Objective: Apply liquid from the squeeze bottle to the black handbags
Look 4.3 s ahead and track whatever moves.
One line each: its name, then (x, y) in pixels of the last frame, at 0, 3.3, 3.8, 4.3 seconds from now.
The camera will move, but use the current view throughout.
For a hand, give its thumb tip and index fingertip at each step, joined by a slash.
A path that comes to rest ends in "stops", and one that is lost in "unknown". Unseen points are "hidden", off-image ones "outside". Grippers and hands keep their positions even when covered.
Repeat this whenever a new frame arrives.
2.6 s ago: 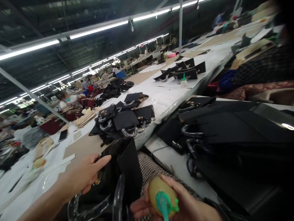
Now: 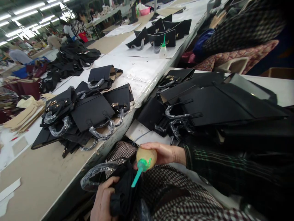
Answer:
squeeze bottle with green nozzle: (146, 158) (136, 158) (133, 151) (130, 152)
right hand: (141, 145)/(137, 158) (132, 164)/(129, 141) (129, 159)/(128, 139) (125, 162)/(124, 145)

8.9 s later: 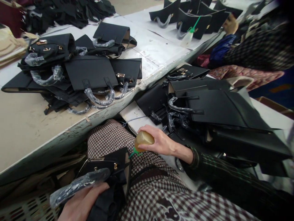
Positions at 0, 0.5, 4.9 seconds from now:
squeeze bottle with green nozzle: (143, 141) (144, 145) (147, 214)
black handbag with wrapped handles: hidden (104, 189) (81, 213)
right hand: (138, 146)/(138, 134) (140, 148)/(139, 137) (145, 176)/(129, 203)

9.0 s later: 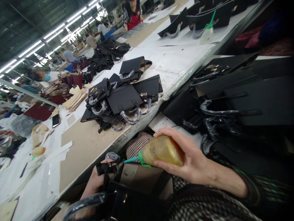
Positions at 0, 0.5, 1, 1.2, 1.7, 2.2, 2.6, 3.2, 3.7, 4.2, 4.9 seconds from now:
squeeze bottle with green nozzle: (161, 152) (170, 140) (160, 141) (164, 148) (161, 139) (163, 143) (168, 150) (173, 158) (177, 137) (158, 134) (159, 137)
black handbag with wrapped handles: (133, 200) (137, 183) (137, 180) (138, 181) (139, 185) (140, 185) (139, 186) (139, 186) (127, 175) stops
left hand: (117, 173)/(114, 169) (132, 153)/(134, 148) (134, 153)/(135, 148) (135, 155)/(136, 150) (137, 156)/(137, 151) (138, 155)/(139, 151) (137, 154)/(138, 150) (140, 156)/(141, 151) (131, 173)/(132, 171) (136, 177)/(138, 178) (136, 177)/(139, 177)
right hand: (155, 163)/(156, 137) (165, 144)/(166, 131) (155, 149)/(155, 133) (161, 157)/(157, 141) (156, 147)/(158, 130) (158, 150)/(158, 135) (164, 157)/(162, 143) (170, 165)/(166, 152) (173, 139)/(173, 130) (153, 139)/(155, 127) (155, 144)/(155, 132)

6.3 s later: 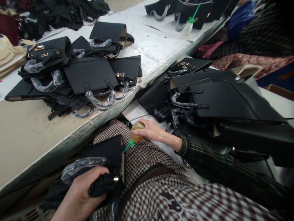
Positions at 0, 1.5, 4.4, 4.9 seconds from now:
squeeze bottle with green nozzle: (137, 132) (145, 151) hidden (176, 136)
black handbag with wrapped handles: (94, 173) (95, 173) (171, 27) (171, 27)
left hand: (106, 183)/(111, 184) (102, 183)/(107, 180) (115, 110)/(112, 99) unknown
right hand: (132, 132)/(136, 129) (140, 151)/(141, 144) unknown

